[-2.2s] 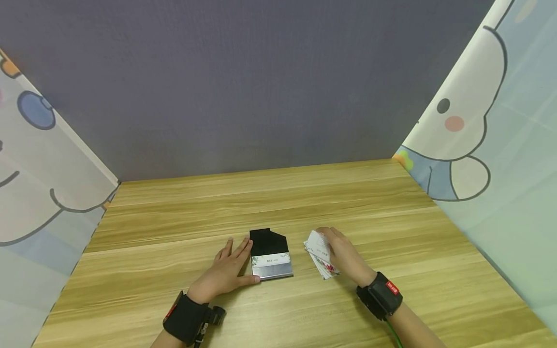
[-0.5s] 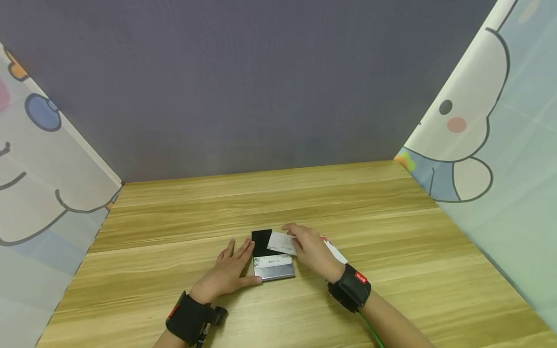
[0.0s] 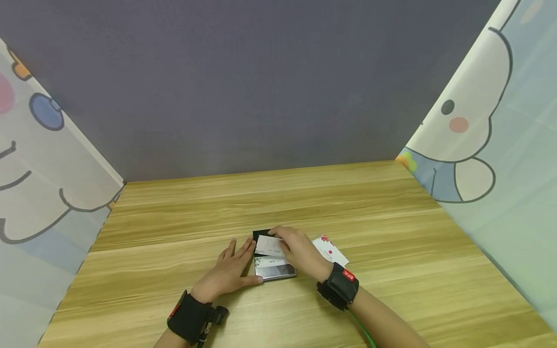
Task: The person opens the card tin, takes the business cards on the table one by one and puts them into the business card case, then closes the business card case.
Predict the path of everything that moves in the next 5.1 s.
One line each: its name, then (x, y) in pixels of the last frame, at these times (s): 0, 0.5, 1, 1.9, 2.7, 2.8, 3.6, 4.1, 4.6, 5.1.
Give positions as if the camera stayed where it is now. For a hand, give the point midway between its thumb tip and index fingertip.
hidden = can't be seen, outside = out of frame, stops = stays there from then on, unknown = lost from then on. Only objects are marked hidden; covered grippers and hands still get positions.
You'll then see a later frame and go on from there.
white business card with small logo: (274, 247) (274, 253) (274, 255) (273, 261) stops
right hand: (272, 242) (270, 250) (270, 253) (272, 260) (278, 259) (280, 257) (315, 250) (323, 252) stops

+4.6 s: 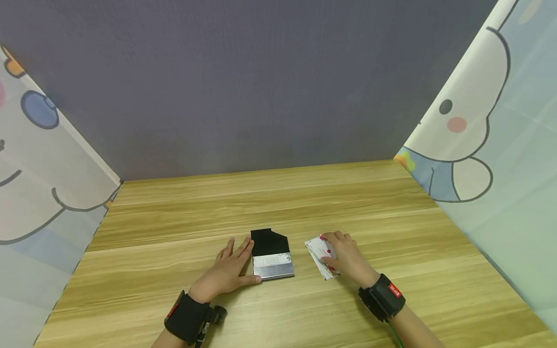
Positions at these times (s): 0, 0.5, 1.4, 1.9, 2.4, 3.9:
business card with red flowers: (325, 250) (325, 248) (321, 246) (315, 243) (302, 242) (268, 249)
right hand: (324, 253) (324, 252) (327, 243) (320, 240) (307, 240) (270, 244)

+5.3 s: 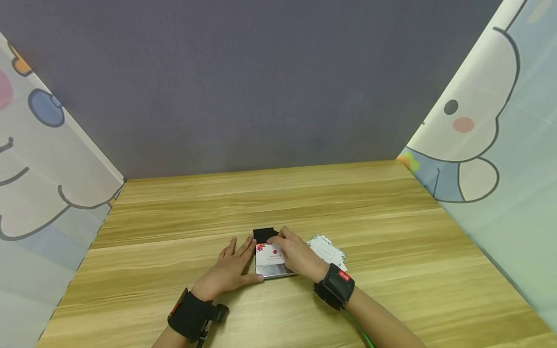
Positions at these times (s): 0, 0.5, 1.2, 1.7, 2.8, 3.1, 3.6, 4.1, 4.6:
right hand: (273, 251) (274, 255) (274, 262) (276, 261) (307, 253) (316, 252) (323, 254) stops

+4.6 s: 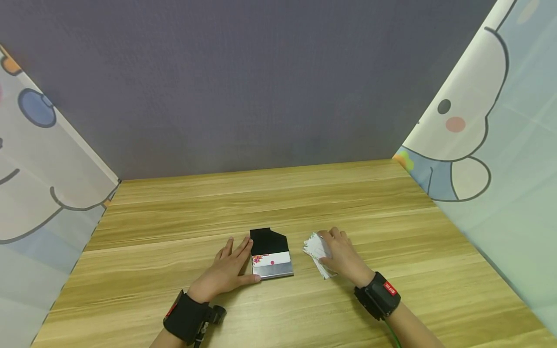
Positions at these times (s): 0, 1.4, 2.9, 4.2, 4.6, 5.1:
business card with green leaf border: (319, 246) (306, 243) (272, 248) (270, 254) stops
right hand: (320, 253) (310, 239) (273, 243) (270, 249) (272, 252) (273, 260)

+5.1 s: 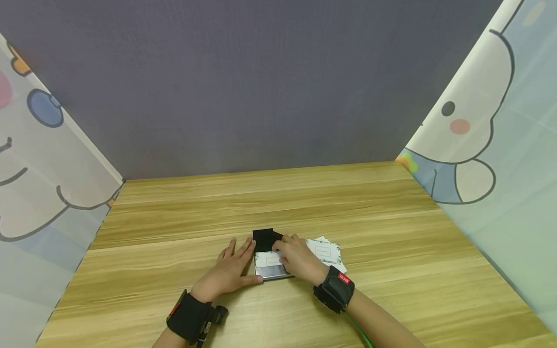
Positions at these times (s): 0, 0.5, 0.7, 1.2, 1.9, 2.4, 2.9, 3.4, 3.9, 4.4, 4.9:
business card with green leaf border: (324, 251) (324, 251) (324, 251) (324, 251) (319, 250) (320, 249) (321, 247) (320, 246) (318, 246) (317, 245) (310, 242)
right hand: (276, 260) (276, 262) (279, 260) (293, 255) (315, 254) (319, 256) (320, 256) (320, 254) (323, 247) (323, 242) (316, 239)

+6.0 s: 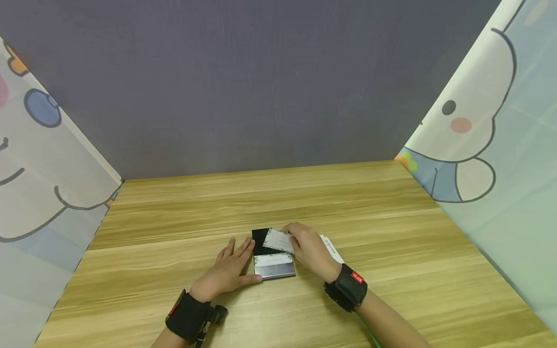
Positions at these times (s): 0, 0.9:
right hand: (285, 239) (274, 245)

